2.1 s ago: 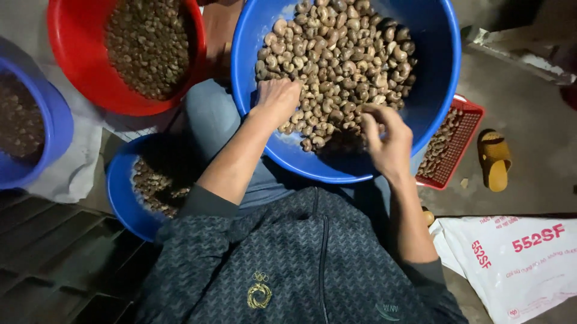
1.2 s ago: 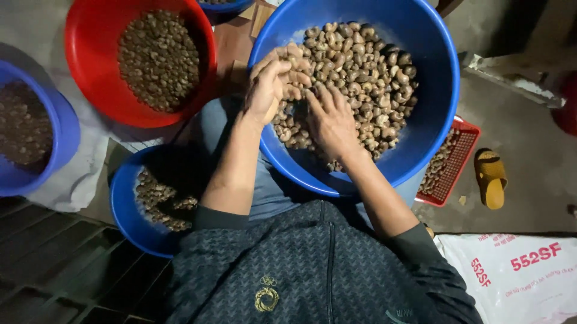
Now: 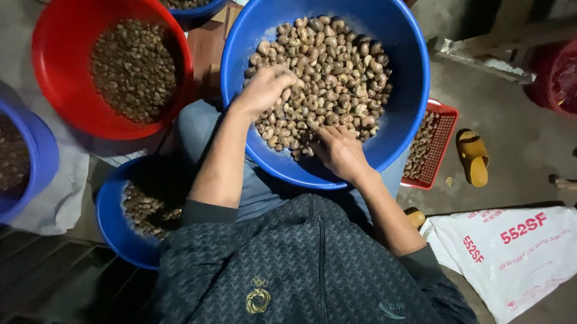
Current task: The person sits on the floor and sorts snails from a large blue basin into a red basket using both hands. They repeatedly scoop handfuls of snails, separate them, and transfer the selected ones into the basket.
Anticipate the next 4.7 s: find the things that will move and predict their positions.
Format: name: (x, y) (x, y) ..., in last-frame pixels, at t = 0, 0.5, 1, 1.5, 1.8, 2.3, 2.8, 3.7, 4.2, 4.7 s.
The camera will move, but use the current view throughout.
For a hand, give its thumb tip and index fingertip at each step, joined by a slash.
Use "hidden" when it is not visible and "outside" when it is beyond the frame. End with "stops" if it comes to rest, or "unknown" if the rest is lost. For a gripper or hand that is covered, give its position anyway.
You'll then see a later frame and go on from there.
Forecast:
handful of brown snails: hidden hidden (345, 121) (351, 122) (355, 123) (360, 125) hidden hidden (347, 125) hidden
left hand: (293, 76)/(296, 78) (297, 77)/(299, 80) (294, 111)/(290, 108) (292, 115)/(295, 112) (303, 115)/(298, 112) (300, 129)/(302, 122) (314, 100)/(315, 107) (293, 95)/(292, 83) (297, 123)/(291, 124) (296, 130)/(292, 129)
right hand: (313, 148)/(316, 133) (297, 132)/(297, 121) (351, 104)/(345, 99) (316, 135)/(321, 133) (308, 143)/(313, 131) (361, 105)/(359, 108) (321, 141)/(320, 134) (308, 140)/(306, 126) (346, 111)/(340, 105) (315, 129)/(321, 124)

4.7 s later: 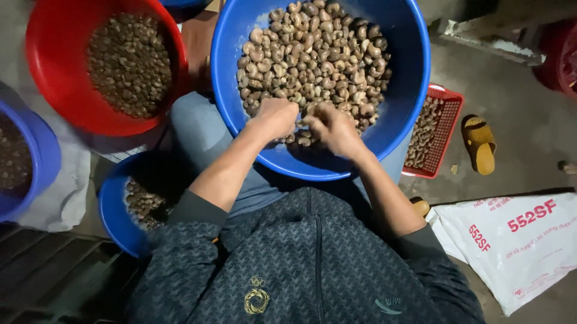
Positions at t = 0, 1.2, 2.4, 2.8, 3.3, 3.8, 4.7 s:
handful of brown snails: hidden (338, 130) hidden hidden (355, 129) (349, 116) hidden
left hand: (288, 125)/(283, 125) (301, 94)/(301, 92) (293, 119)/(292, 112) (297, 128)/(302, 126) (309, 128)/(307, 130) (304, 134)/(306, 128) (303, 113)/(298, 117)
right hand: (304, 125)/(310, 120) (324, 116)/(325, 116) (331, 131)/(332, 127) (323, 140)/(327, 132) (348, 115)/(338, 112) (348, 94)/(342, 93) (323, 117)/(320, 115)

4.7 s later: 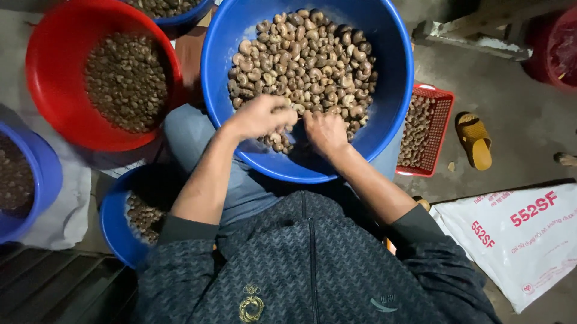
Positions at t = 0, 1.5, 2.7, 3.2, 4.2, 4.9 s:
handful of brown snails: hidden hidden (341, 112) (339, 108) hidden (278, 124)
left hand: (293, 117)/(290, 121) (283, 61)/(288, 66) (289, 111)/(291, 104) (285, 117)/(288, 113) (277, 85)/(278, 76) (260, 79)/(257, 75)
right hand: (315, 120)/(312, 119) (307, 111)/(313, 104) (341, 81)/(342, 93) (337, 89)/(339, 84) (286, 119)/(283, 124) (277, 112)/(275, 111)

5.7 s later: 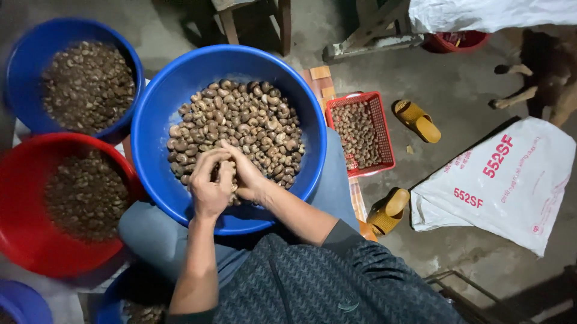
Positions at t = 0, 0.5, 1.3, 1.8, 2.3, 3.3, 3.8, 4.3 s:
handful of brown snails: (229, 176) (270, 160) hidden hidden hidden hidden hidden hidden
left hand: (225, 160)/(229, 157) (202, 167)/(205, 164) (213, 182)/(213, 176) (261, 177)/(269, 172) (225, 174)/(229, 167) (244, 192)/(239, 189) (220, 153)/(224, 148) (208, 141)/(211, 143)
right hand: (219, 136)/(219, 159) (273, 128)/(254, 139) (386, 137)/(378, 138) (333, 127)/(331, 117) (275, 186)/(277, 175) (263, 136)/(258, 151) (256, 181)/(257, 175) (255, 156)/(259, 149)

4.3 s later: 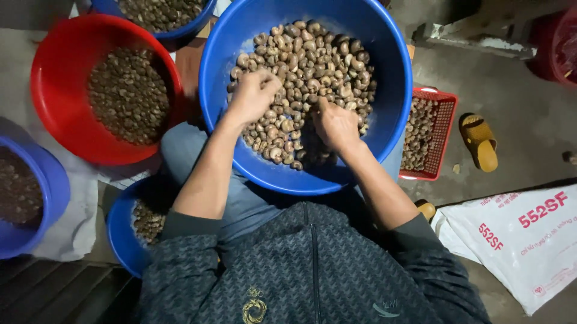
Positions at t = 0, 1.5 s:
left hand: (280, 84)/(282, 86) (286, 116)/(284, 114)
right hand: (317, 116)/(323, 110) (341, 94)/(342, 107)

